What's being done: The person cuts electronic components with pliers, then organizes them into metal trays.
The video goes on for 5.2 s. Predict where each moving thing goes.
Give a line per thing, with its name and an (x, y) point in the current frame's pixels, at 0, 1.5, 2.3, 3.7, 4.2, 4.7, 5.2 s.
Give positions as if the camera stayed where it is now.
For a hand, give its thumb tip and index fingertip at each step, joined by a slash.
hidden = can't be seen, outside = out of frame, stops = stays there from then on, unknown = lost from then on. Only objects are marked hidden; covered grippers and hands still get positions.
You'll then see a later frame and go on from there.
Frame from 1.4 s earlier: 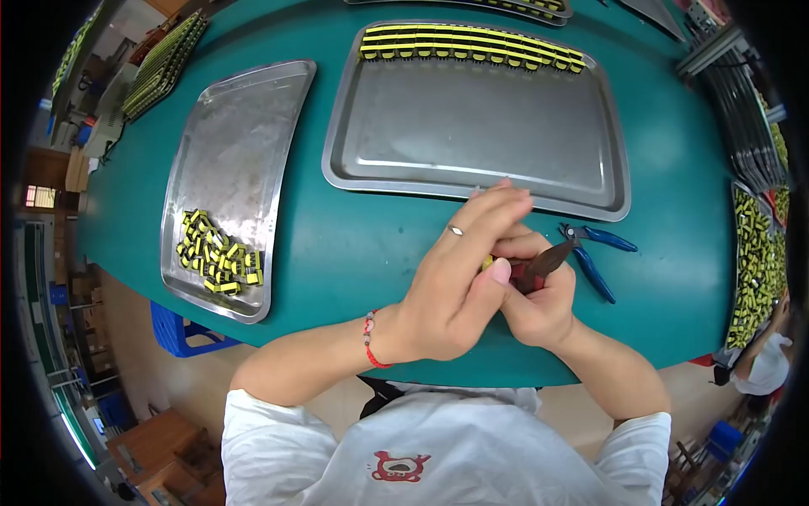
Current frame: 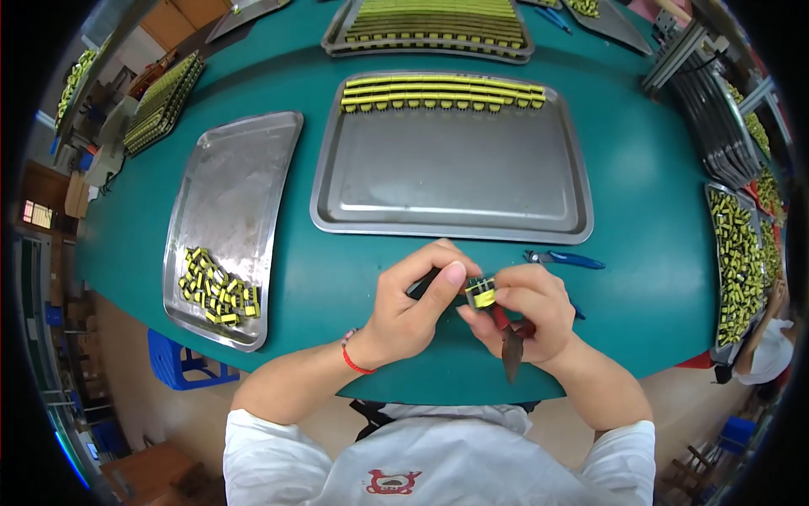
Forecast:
red-handled needle-nose pliers: (511, 339) (515, 95) (519, 100) (457, 273) (471, 298) (463, 327) (463, 325)
small flat gray metal plate: (423, 283) (451, 254) (456, 255) (198, 255) (402, 260) (398, 283) (396, 282)
yellow and black electronic component: (480, 292) (514, 112) stops
yellow and black electronic component: hidden hidden hidden (223, 239) (423, 226) (432, 269) (441, 282)
left hand: (459, 269)/(470, 277) (473, 245)/(475, 246) (480, 247)/(478, 247) (222, 246)/(223, 235) (395, 212)/(441, 204) (398, 250)/(456, 256) (412, 268)/(463, 266)
right hand: (471, 307)/(497, 298) (512, 117)/(524, 105) (513, 118)/(523, 104) (464, 301)/(432, 280) (481, 345)/(448, 324) (475, 377)/(442, 361) (472, 373)/(443, 358)

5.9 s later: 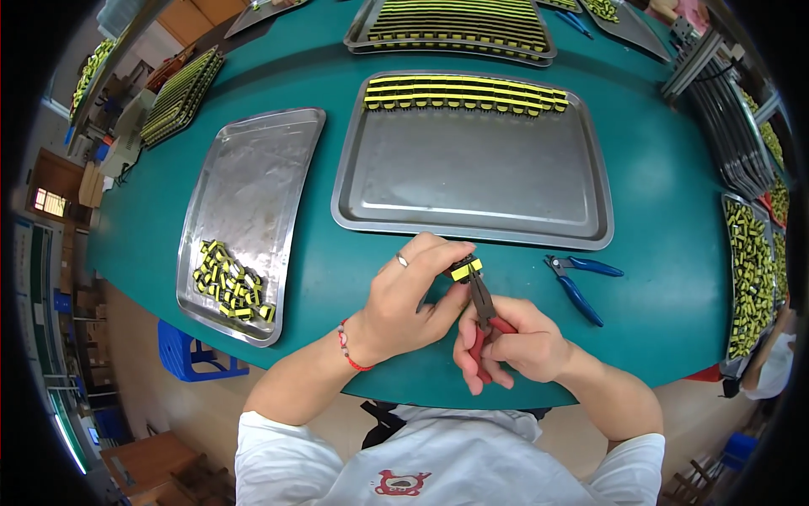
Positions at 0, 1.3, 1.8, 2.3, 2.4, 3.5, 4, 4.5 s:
red-handled needle-nose pliers: (487, 315) (484, 314) (482, 309) (515, 295) (514, 297) (508, 306) (501, 292) (541, 270)
small flat gray metal plate: (427, 304) (419, 277) (421, 284) (429, 279) (438, 286) (449, 296) (449, 301) (450, 279)
yellow and black electronic component: (465, 268) (459, 255) (462, 260) (465, 263) (472, 274) (468, 291) (466, 286) (460, 289)
left hand: (455, 276)/(473, 246) (463, 268)/(464, 240) (454, 272)/(466, 246) (475, 274)/(471, 256) (479, 284)/(479, 271) (442, 266)/(508, 260) (461, 249)/(503, 253) (473, 265)/(489, 241)
right hand: (496, 356)/(470, 340) (500, 362)/(466, 348) (495, 354)/(470, 343) (470, 315)/(481, 284) (470, 301)/(496, 271) (466, 308)/(480, 280) (465, 300)/(476, 267) (514, 266)/(501, 244)

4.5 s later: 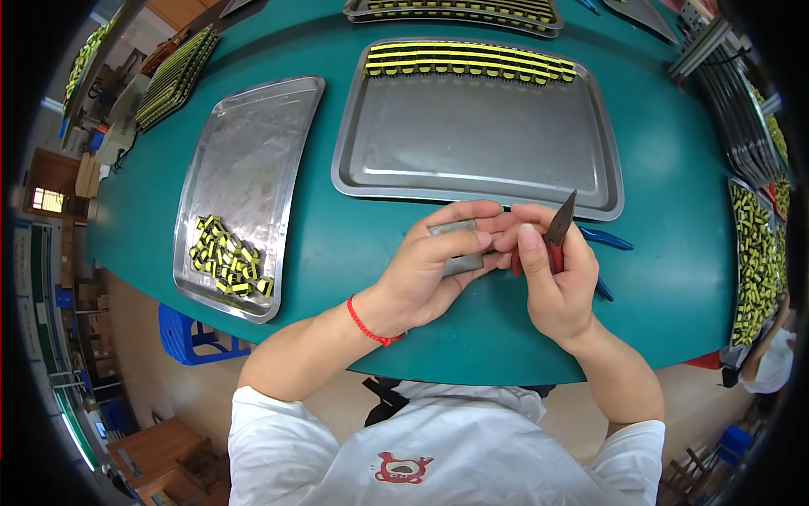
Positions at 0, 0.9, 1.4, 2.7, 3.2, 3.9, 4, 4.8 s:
red-handled needle-nose pliers: (554, 238) (527, 265) (523, 269) (529, 265) (529, 263) (529, 274) (529, 274) (549, 293)
small flat gray metal plate: (456, 247) (439, 264) hidden hidden (477, 265) (476, 273) (477, 274) (437, 228)
yellow and black electronic component: (467, 257) (456, 264) hidden hidden hidden hidden hidden (510, 267)
left hand: (481, 232)/(497, 208) (484, 253)/(491, 200) (495, 278)/(511, 204) (494, 277)/(517, 201) (508, 291)/(508, 195) (512, 293)/(496, 213) (512, 293)/(496, 215) (399, 188)/(466, 191)
right hand: (526, 233)/(511, 209) (490, 283)/(489, 250) (476, 282)/(481, 249) (478, 281)/(484, 243) (487, 287)/(484, 250) (491, 292)/(493, 271) (489, 296)/(493, 273) (486, 287)/(525, 256)

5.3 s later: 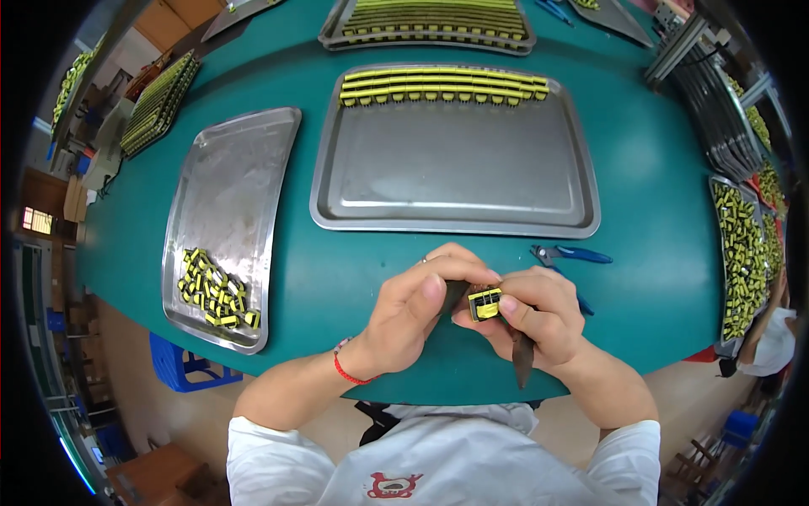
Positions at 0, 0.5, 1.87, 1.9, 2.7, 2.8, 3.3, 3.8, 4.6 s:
red-handled needle-nose pliers: (521, 348) (567, 134) (457, 286) (458, 289) (492, 249) (499, 250) (487, 304) (490, 310) (483, 304)
small flat gray metal plate: (453, 296) (443, 283) hidden hidden (250, 211) (346, 209) (408, 254) (422, 277) (412, 277)
yellow and black electronic component: (485, 304) (544, 131) (537, 108) stops
yellow and black electronic component: hidden hidden hidden hidden (265, 163) (376, 149) (445, 238) (457, 259) (467, 254)
left hand: (434, 287)/(495, 284) (431, 240)/(478, 270) (283, 176)/(307, 191) (268, 172)/(296, 192) (251, 166)/(266, 152) (365, 160)/(370, 137) (451, 256)/(451, 223) (444, 262)/(468, 245) (452, 260)/(454, 220)
right hand: (464, 320)/(501, 305) (548, 145)/(563, 141) (456, 299)/(451, 298) (459, 303)/(456, 301) (489, 292)/(465, 259) (497, 297)/(472, 259) (503, 351)/(463, 331) (512, 362)/(461, 337) (493, 356)/(469, 337)

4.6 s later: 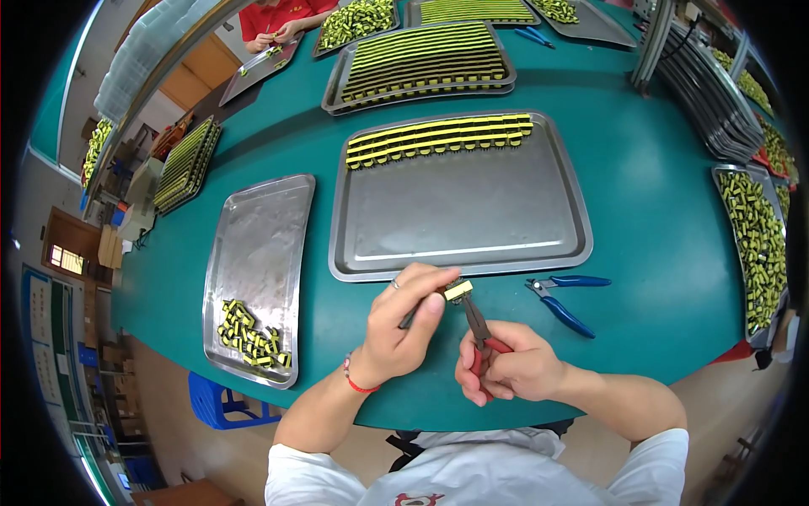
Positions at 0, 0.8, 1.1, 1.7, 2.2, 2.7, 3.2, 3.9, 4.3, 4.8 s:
red-handled needle-nose pliers: (480, 334) (471, 340) (472, 340) (473, 347) (472, 343) (497, 336) (494, 334) (488, 328) (512, 297) (510, 320)
small flat gray metal plate: (411, 315) (426, 324) (425, 320) (416, 315) (418, 317) (428, 321) (440, 324) (450, 315) (438, 307) (437, 318)
yellow and black electronic component: (458, 291) (452, 300) (446, 298) (445, 294) (447, 299) (473, 313) (460, 328) (461, 326) (456, 326) (449, 325)
left hand: (444, 298)/(444, 262) (444, 304)/(455, 281) (442, 304)/(453, 282) (455, 302)/(448, 282) (457, 306)/(449, 287) (449, 298)/(468, 300) (406, 303)/(486, 290) (436, 305)/(490, 290) (454, 288)/(465, 266) (476, 315)/(471, 272)
right hand: (494, 381)/(468, 364) (484, 381)/(457, 369) (484, 377)/(460, 369) (489, 386)/(459, 379) (487, 379)/(458, 371) (470, 328)/(484, 301) (458, 344)/(466, 319) (455, 342)/(467, 323) (490, 307)/(480, 289) (472, 347)/(469, 313)

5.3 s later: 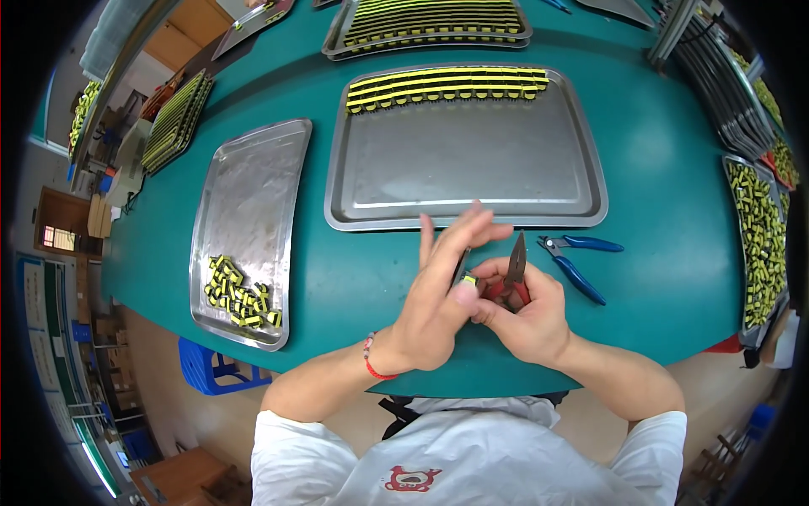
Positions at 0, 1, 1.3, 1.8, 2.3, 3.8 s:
red-handled needle-nose pliers: (513, 280) (524, 289) (525, 293) (520, 292) (524, 283) (544, 277)
small flat gray metal plate: (460, 269) (476, 297) (474, 298) (467, 293) hidden (429, 259)
yellow and black electronic component: (470, 281) hidden hidden hidden (485, 289) (459, 236)
left hand: (473, 280)/(486, 214) (514, 312)/(495, 223) (512, 313)/(488, 225) (509, 309)/(475, 223) (473, 278)/(494, 250) (466, 254)/(459, 222)
right hand: (472, 309)/(473, 274) (487, 313)/(484, 286) (488, 320)/(492, 292) (487, 308)/(487, 291) (477, 314)/(485, 285) (510, 294)/(509, 264)

